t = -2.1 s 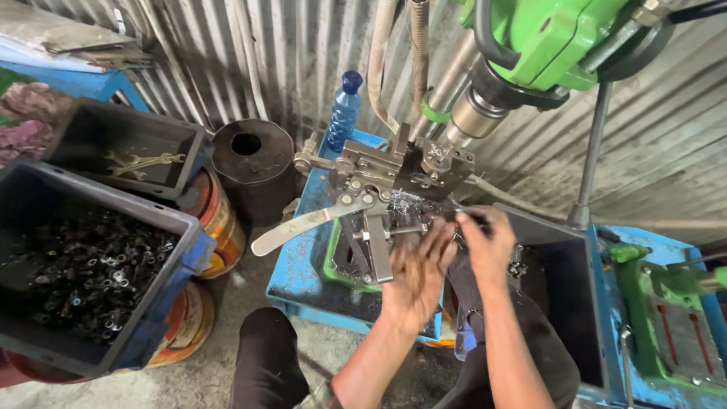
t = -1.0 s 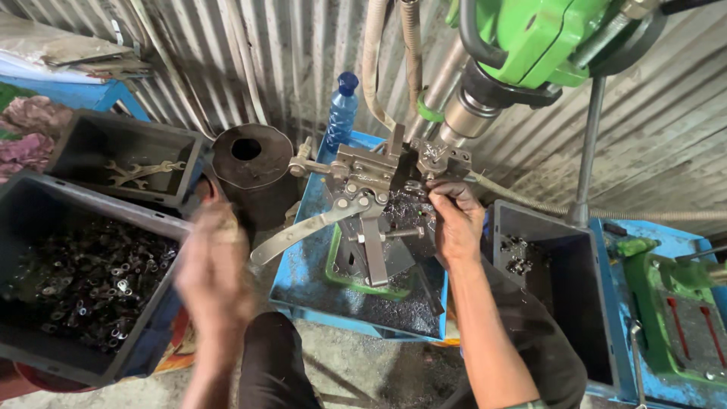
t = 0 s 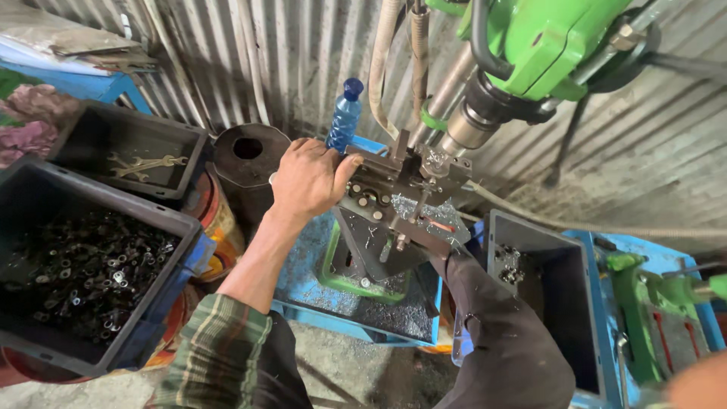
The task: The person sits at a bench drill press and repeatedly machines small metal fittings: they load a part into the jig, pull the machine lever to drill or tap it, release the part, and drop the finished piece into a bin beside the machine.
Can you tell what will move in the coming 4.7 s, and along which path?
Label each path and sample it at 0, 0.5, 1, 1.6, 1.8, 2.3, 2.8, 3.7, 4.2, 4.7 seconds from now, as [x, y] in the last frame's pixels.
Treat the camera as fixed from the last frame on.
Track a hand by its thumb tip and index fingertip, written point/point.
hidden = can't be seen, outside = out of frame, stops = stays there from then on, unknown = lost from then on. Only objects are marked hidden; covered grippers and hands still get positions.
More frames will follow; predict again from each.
silver toggle clamp lever: [309, 190] [310, 190] [308, 191] [306, 192] [305, 192] [305, 191] [306, 189] [301, 205] [311, 240] [311, 240]
drill press feed handle: [570, 136] [582, 123] [581, 126] [578, 125] [577, 124] [574, 121] [573, 119] [573, 133] [586, 159] [586, 159]
left hand: [358, 160]/[332, 170] [361, 159]/[336, 168] [359, 162]/[335, 173] [355, 161]/[332, 174] [354, 160]/[330, 175] [355, 159]/[330, 175] [355, 159]/[331, 173] [355, 176]/[325, 154] [226, 205]/[263, 207] [375, 255]/[387, 237]
right hand: [570, 165]/[596, 184] [551, 125]/[545, 172] [560, 116]/[549, 153] [559, 114]/[549, 148] [560, 116]/[548, 144] [558, 111]/[546, 138] [558, 106]/[554, 132] [611, 147]/[575, 128] [439, 199]/[446, 191] [439, 239]/[437, 231]

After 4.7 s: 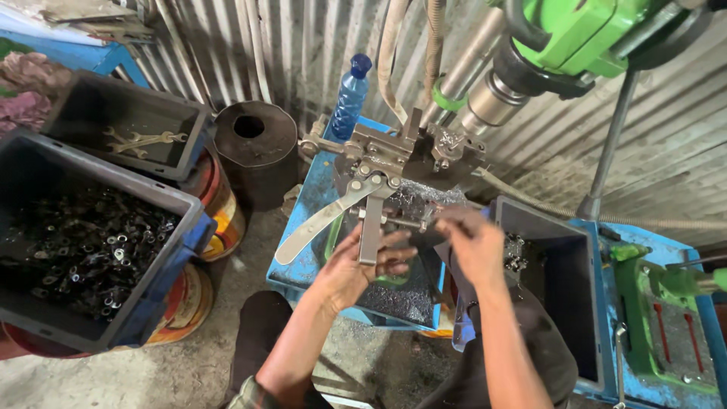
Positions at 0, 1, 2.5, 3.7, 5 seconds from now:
silver toggle clamp lever: [316, 224] [323, 219] [301, 186] [311, 168] [308, 166]
drill press feed handle: [609, 143] [609, 143] [609, 143] [591, 119] [587, 109]
small dark metal fitting: [432, 216] [412, 196] [435, 169] hidden hidden
left hand: [379, 239]/[391, 221] [309, 230]/[302, 207] [342, 161]/[325, 123] [361, 141]/[335, 150] [353, 138]/[333, 149]
right hand: [444, 225]/[442, 216] [414, 208]/[421, 197] [449, 172]/[453, 163] [630, 123]/[585, 140] [631, 113]/[592, 133]

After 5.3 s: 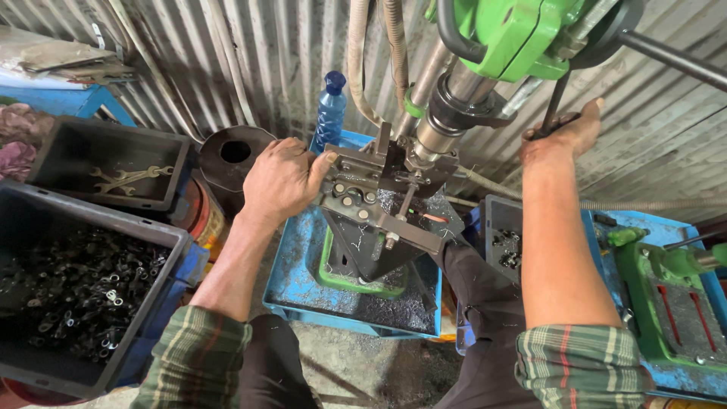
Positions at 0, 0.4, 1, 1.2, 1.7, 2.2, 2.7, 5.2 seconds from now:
silver toggle clamp lever: [289, 189] [288, 189] [286, 189] [285, 221] [289, 230] stops
drill press feed handle: [556, 102] [554, 101] [554, 91] [569, 139] stops
handful of dark metal fittings: hidden hidden hidden hidden hidden hidden [537, 309] [458, 303]
left hand: [333, 156]/[313, 170] [333, 157]/[312, 172] [332, 161]/[316, 168] [322, 209]/[293, 169] [381, 233]/[396, 207] [270, 259]/[299, 251] [360, 277]/[372, 273] unknown
right hand: [603, 103]/[572, 125] [604, 97]/[572, 118] [632, 78]/[575, 74] [601, 125]/[549, 130] [483, 228]/[489, 229] [476, 253]/[481, 251] [540, 299]/[544, 295] [454, 323]/[456, 294]

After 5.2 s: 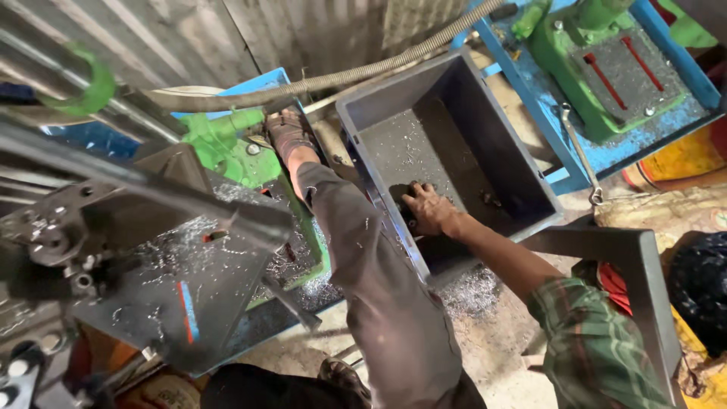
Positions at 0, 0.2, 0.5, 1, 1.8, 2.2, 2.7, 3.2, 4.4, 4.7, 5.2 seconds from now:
silver toggle clamp lever: [16, 395] outside outside outside outside stops
handful of dark metal fittings: [409, 204] [411, 198] [423, 185] [444, 127] [203, 256] hidden hidden hidden hidden hidden hidden
handful of dark metal fittings: hidden hidden hidden hidden hidden [437, 222] [418, 219] [406, 219] [420, 191] [421, 169] [394, 178]
right hand: [415, 226]/[403, 197] [419, 220]/[406, 197] [424, 194]/[409, 180] [443, 149]/[435, 123] [246, 252]/[177, 240] [396, 172]/[386, 156] [424, 224]/[438, 199] [415, 242]/[419, 204] [412, 193]/[416, 185] [409, 179]/[412, 166] [389, 193]/[376, 177]

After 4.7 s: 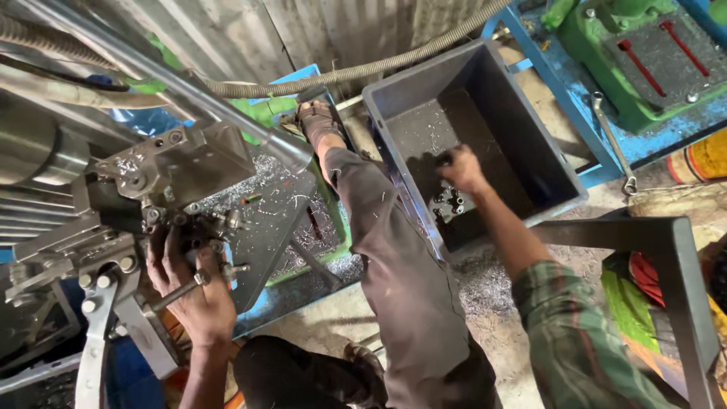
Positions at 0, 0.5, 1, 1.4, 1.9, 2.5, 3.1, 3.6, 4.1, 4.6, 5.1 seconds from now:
silver toggle clamp lever: [91, 366] [91, 366] [91, 366] [91, 366] [91, 366] [91, 366] [91, 366] [91, 366] [91, 366] [91, 366] [112, 353]
handful of dark metal fittings: [445, 160] [419, 169] [461, 161] [292, 218] hidden hidden hidden hidden hidden hidden hidden
handful of dark metal fittings: [448, 203] [448, 203] [448, 203] [448, 203] [448, 203] [437, 201] [465, 172] [296, 231] [252, 213] hidden hidden
small dark metal fitting: hidden hidden hidden hidden hidden hidden hidden hidden hidden [302, 247] [299, 162]
left hand: [204, 247]/[172, 225] [199, 254]/[173, 227] [228, 253]/[195, 231] [237, 241]/[193, 212] [228, 250]/[178, 228] [209, 258]/[165, 232] [214, 265]/[159, 238] [260, 221]/[235, 207] [324, 276]/[282, 260] [296, 274]/[267, 245] [205, 277]/[161, 267]
right hand: [434, 170]/[437, 158] [413, 183]/[401, 168] [451, 177]/[448, 153] [302, 232]/[271, 208] [432, 180]/[426, 153] [443, 210]/[435, 189] [469, 192]/[464, 166] [350, 217]/[328, 187] [309, 184]/[300, 164] [333, 245]/[323, 231] [304, 153]/[297, 137]

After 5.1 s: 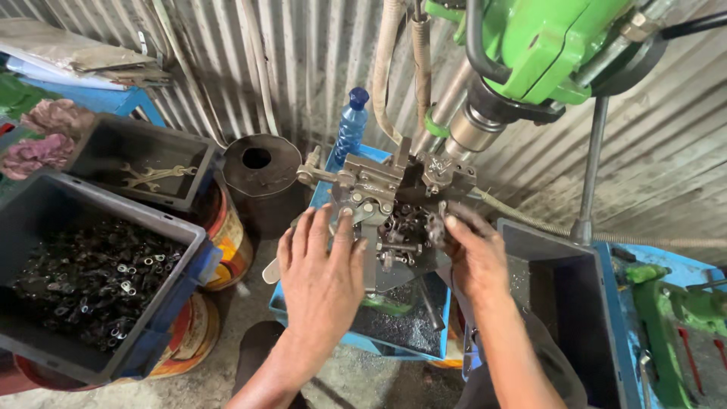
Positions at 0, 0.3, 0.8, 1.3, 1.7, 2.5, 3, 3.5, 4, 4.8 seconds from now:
silver toggle clamp lever: [309, 241] [306, 243] [318, 247] [293, 213] [307, 194] [305, 196] [302, 193] stops
drill press feed handle: [592, 168] [592, 168] [592, 168] [592, 168] [592, 168] [663, 148] [593, 129] [586, 130] [583, 129] [579, 127]
small dark metal fitting: [437, 225] [439, 224] [429, 208] hidden hidden hidden hidden hidden hidden hidden
left hand: [362, 244]/[345, 215] [351, 242]/[322, 212] [345, 245]/[315, 218] [333, 183]/[311, 146] [348, 168]/[334, 171] [352, 167]/[335, 173] [350, 164]/[331, 175] [345, 166]/[328, 175] stops
right hand: [450, 223]/[449, 209] [452, 221]/[451, 201] [445, 211]/[453, 205] [457, 214]/[465, 208] [677, 194]/[679, 182] [700, 231]/[670, 237] [553, 135]/[546, 157] [564, 122]/[553, 159] [560, 118]/[552, 152] [560, 113]/[550, 145]

